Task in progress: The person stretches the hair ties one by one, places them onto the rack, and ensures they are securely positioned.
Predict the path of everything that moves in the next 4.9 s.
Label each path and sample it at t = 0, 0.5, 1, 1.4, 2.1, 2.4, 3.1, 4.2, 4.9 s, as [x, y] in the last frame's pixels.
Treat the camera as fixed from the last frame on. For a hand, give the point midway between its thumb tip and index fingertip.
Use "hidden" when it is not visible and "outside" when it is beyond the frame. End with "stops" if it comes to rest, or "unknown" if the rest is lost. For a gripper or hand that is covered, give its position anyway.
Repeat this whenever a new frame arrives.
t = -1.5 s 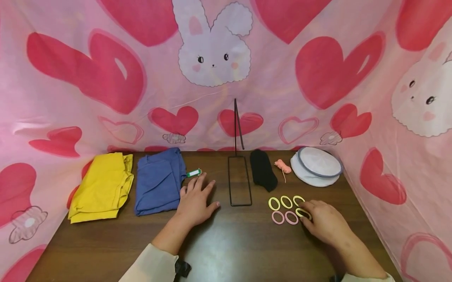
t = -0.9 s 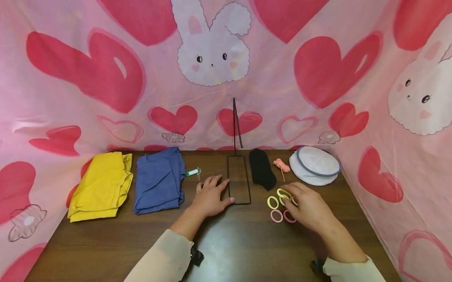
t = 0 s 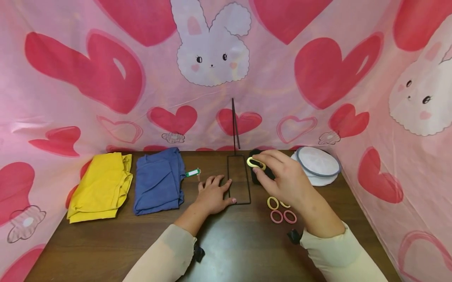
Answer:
yellow hair tie: [256, 164] [246, 151] [243, 145] [241, 135] [239, 117] [238, 111] [237, 104] [233, 105] [233, 105]
right hand: [254, 165] [245, 153] [241, 146] [240, 136] [237, 117] [237, 110] [236, 102] [257, 141] [265, 168]

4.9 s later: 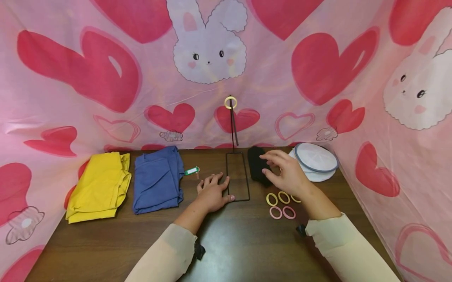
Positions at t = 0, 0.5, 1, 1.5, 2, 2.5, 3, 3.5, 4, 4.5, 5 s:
yellow hair tie: [272, 199] [272, 199] [272, 199] [272, 199] [271, 198] [268, 195] [262, 186] [255, 176] [250, 163] [245, 150] [244, 142]
right hand: [262, 165] [268, 184] [273, 195] [272, 199] [271, 198] [269, 195] [262, 188] [254, 178] [250, 164] [245, 152] [244, 145]

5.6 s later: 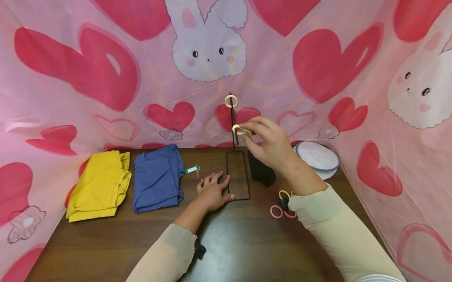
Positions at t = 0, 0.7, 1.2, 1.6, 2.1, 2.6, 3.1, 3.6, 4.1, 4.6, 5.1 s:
yellow hair tie: [241, 129] [237, 115] [234, 105] [233, 102] stops
yellow hair tie: [284, 196] [284, 196] [284, 196] [284, 196] [284, 196] [284, 196] [284, 196] [284, 196] [283, 196] [277, 192] [268, 182]
right hand: [241, 132] [237, 115] [235, 106] [237, 102] [263, 139] [280, 172] [287, 187] [287, 193] [284, 194] [277, 192] [269, 184]

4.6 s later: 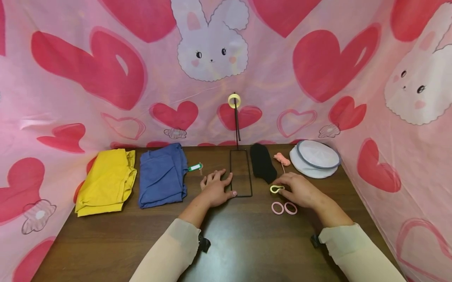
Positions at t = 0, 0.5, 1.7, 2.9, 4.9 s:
yellow hair tie: [277, 189] [267, 180] [250, 142] [244, 126] [236, 103]
right hand: [277, 189] [269, 181] [250, 143] [244, 126] [245, 114]

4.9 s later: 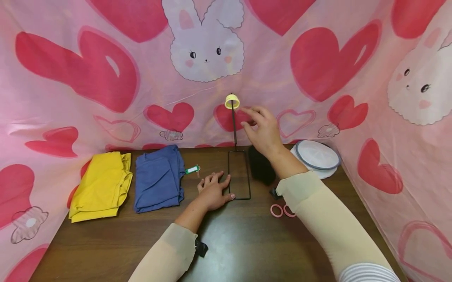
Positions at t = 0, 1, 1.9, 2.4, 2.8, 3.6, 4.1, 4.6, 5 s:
yellow hair tie: [297, 195] [297, 195] [297, 195] [297, 195] [299, 196] [287, 195] [287, 195] [280, 189] [269, 181]
right hand: [242, 115] [260, 147] [278, 174] [289, 187] [295, 193] [291, 198] [291, 197] [284, 191] [272, 183]

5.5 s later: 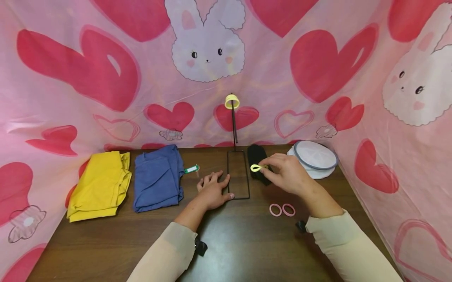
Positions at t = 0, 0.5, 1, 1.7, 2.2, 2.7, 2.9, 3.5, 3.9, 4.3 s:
yellow hair tie: [257, 168] [247, 155] [242, 144] [240, 131] [239, 122] [238, 109] [236, 104] stops
right hand: [261, 169] [251, 157] [247, 146] [244, 133] [241, 123] [240, 109] [239, 104] [243, 110] [251, 125] [258, 142]

